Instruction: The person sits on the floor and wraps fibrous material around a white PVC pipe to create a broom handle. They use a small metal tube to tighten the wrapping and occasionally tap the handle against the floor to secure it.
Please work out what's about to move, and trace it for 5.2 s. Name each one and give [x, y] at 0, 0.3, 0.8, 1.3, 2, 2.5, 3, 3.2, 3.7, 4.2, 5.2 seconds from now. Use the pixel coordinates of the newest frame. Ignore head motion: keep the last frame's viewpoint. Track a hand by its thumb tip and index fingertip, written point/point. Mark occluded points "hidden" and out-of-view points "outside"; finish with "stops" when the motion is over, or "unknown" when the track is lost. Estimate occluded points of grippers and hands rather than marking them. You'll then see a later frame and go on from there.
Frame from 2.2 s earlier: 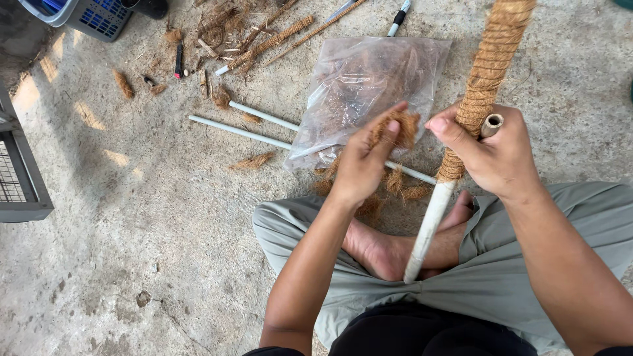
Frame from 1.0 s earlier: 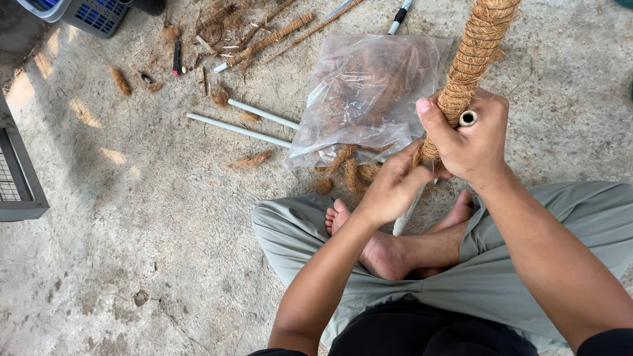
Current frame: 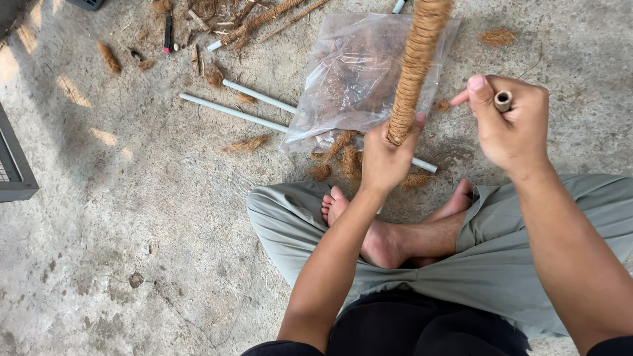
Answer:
white PVC pipe wrapped in coconut fiber: [416, 64] [380, 69] [450, 84] [454, 89] [459, 95] [460, 99] [465, 101] [467, 94] [492, 137] [414, 98] [470, 270]
small hollow tube spool: [502, 101] [485, 113] [450, 117] [458, 115] [467, 123] [465, 133] [481, 123] [476, 124] [553, 155] [479, 194] [490, 178]
tuft of brown coconut fiber: [412, 150] [410, 153] [407, 157] [412, 162] [432, 187] hidden hidden hidden hidden hidden hidden
left hand: [422, 120]/[413, 140] [402, 117]/[394, 140] [442, 164]/[438, 140] [407, 149]/[423, 135] [431, 169]/[445, 154] [461, 174]/[460, 174] [455, 158]/[446, 151] [450, 152]/[432, 143] [442, 150]/[436, 138] [396, 128]/[388, 117] [424, 222]/[413, 219]
right hand: [475, 80]/[471, 118] [455, 100]/[463, 132] [414, 126]/[423, 128] [420, 122]/[426, 125] [432, 131]/[431, 134] [426, 141]/[429, 140] [438, 126]/[439, 124] [436, 121]/[447, 126] [500, 142]/[498, 138] [447, 174]/[484, 193] [463, 188]/[463, 205]

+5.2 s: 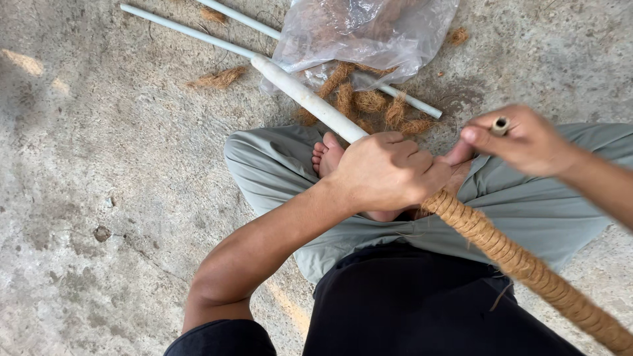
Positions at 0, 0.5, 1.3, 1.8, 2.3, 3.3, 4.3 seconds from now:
white PVC pipe wrapped in coconut fiber: [480, 232] [448, 224] [433, 146] outside outside [402, 29] [493, 119]
small hollow tube spool: [500, 126] [471, 97] [431, 58] [504, 2] [514, 90] [486, 92] [478, 136]
left hand: [430, 179]/[419, 176] [448, 133]/[418, 140] outside outside [446, 58]/[428, 78] [424, 67]/[413, 91] [469, 124]/[461, 122]
right hand: [469, 137]/[464, 155] [404, 144]/[399, 150] [412, 47]/[397, 61] outside/[486, 20] [483, 81]/[490, 112] [460, 85]/[476, 113] [488, 123]/[500, 133]

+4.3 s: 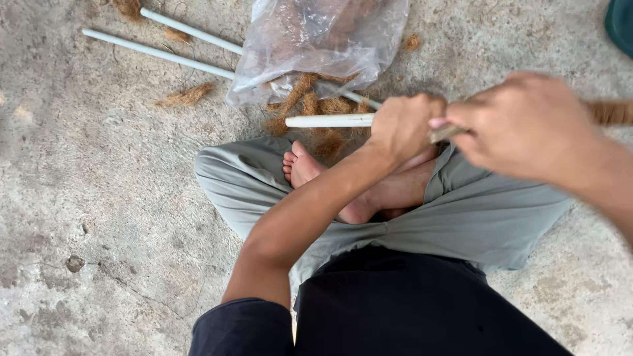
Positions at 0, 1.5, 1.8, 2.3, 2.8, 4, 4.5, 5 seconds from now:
white PVC pipe wrapped in coconut fiber: [460, 117] [468, 189] [461, 133] [442, 91] [473, 41] [373, 27] [356, 46] [377, 48]
small hollow tube spool: [447, 133] [455, 101] [464, 17] [443, 2] hidden [427, 67] [436, 72] [453, 78]
left hand: [439, 123]/[432, 121] [430, 88]/[428, 92] outside outside outside [392, 69]/[393, 80] [386, 78]/[383, 96] [402, 74]/[391, 97]
right hand: [455, 119]/[467, 128] [439, 106]/[433, 120] outside/[439, 22] outside/[423, 18] outside [408, 65]/[416, 86] [419, 67]/[429, 91] [431, 74]/[446, 99]

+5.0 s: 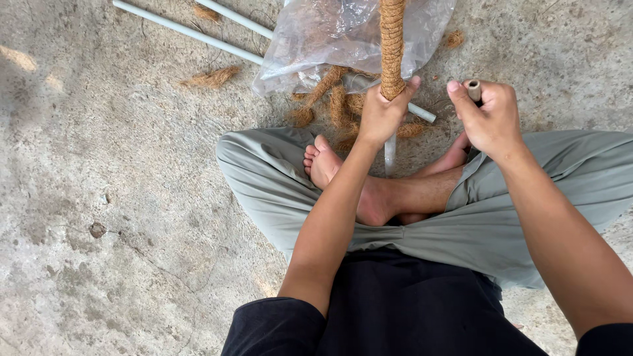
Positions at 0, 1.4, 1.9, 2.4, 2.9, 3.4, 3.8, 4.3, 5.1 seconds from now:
white PVC pipe wrapped in coconut fiber: [392, 49] [489, 62] [485, 64] [479, 66] [478, 65] [443, 65] [452, 66] [454, 68] [486, 166]
small hollow tube spool: [474, 91] [492, 81] [489, 84] [475, 96] [468, 100] [488, 85] [513, 105] [513, 116] [479, 154]
left hand: [417, 80]/[403, 104] [439, 105]/[434, 98] [440, 106]/[450, 92] [456, 130]/[458, 120] [456, 125]/[451, 122] [443, 119]/[425, 132] [453, 114]/[441, 123] [443, 124]/[432, 131] [465, 156]/[467, 152]
right hand: [449, 85]/[463, 114] [455, 77]/[461, 86] [450, 85]/[451, 87] [440, 98]/[442, 96] [438, 105]/[445, 100] [465, 81]/[472, 107] [488, 97]/[494, 122] [487, 108]/[497, 137] [493, 140]/[495, 144]

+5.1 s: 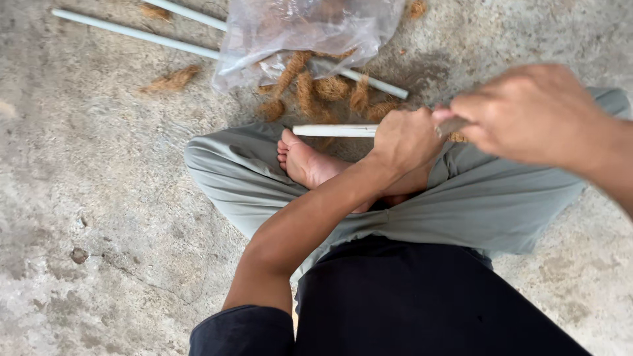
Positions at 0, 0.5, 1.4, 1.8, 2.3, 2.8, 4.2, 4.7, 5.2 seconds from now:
white PVC pipe wrapped in coconut fiber: [460, 135] [506, 197] [473, 183] [448, 92] [416, 55] outside [358, 0] outside [519, 40]
small hollow tube spool: [450, 126] [495, 119] [461, 38] outside outside outside [477, 32] [488, 52] [486, 98]
left hand: [439, 128]/[440, 124] [444, 163]/[437, 164] [450, 25]/[437, 39] outside outside outside [385, 50]/[383, 72] [404, 30]/[396, 40] [445, 48]/[439, 51]
right hand: [462, 109]/[465, 112] [473, 136]/[505, 145] [440, 39]/[424, 61] outside outside outside [451, 25]/[448, 58] [464, 42]/[467, 81] [491, 89]/[489, 85]

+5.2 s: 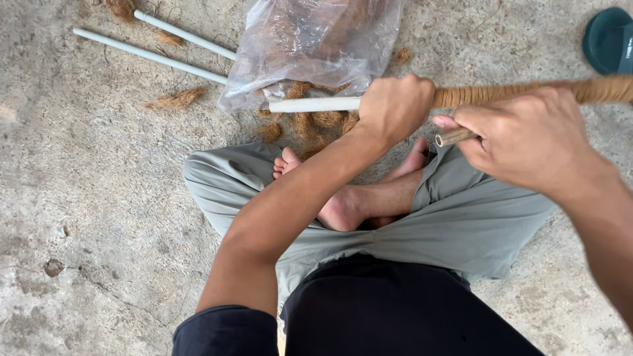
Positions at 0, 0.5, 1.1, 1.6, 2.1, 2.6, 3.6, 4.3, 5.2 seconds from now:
white PVC pipe wrapped in coconut fiber: [480, 96] [493, 202] [480, 251] [417, 179] [368, 96] [316, 19] outside outside [357, 9]
small hollow tube spool: [455, 136] [494, 125] [489, 177] [399, 106] [353, 10] outside outside [419, 67] [450, 68]
left hand: [421, 97]/[417, 99] [432, 163]/[425, 165] [447, 180]/[428, 184] [398, 59]/[378, 84] outside outside [342, 15]/[339, 35] [377, 68]/[380, 82] [373, 63]/[378, 68]
right hand: [459, 129]/[457, 126] [479, 135]/[484, 134] [460, 184]/[485, 202] [385, 105]/[374, 123] [336, 1]/[348, 36] outside/[319, 3] outside/[381, 31] [400, 60]/[404, 88] [430, 56]/[434, 91]

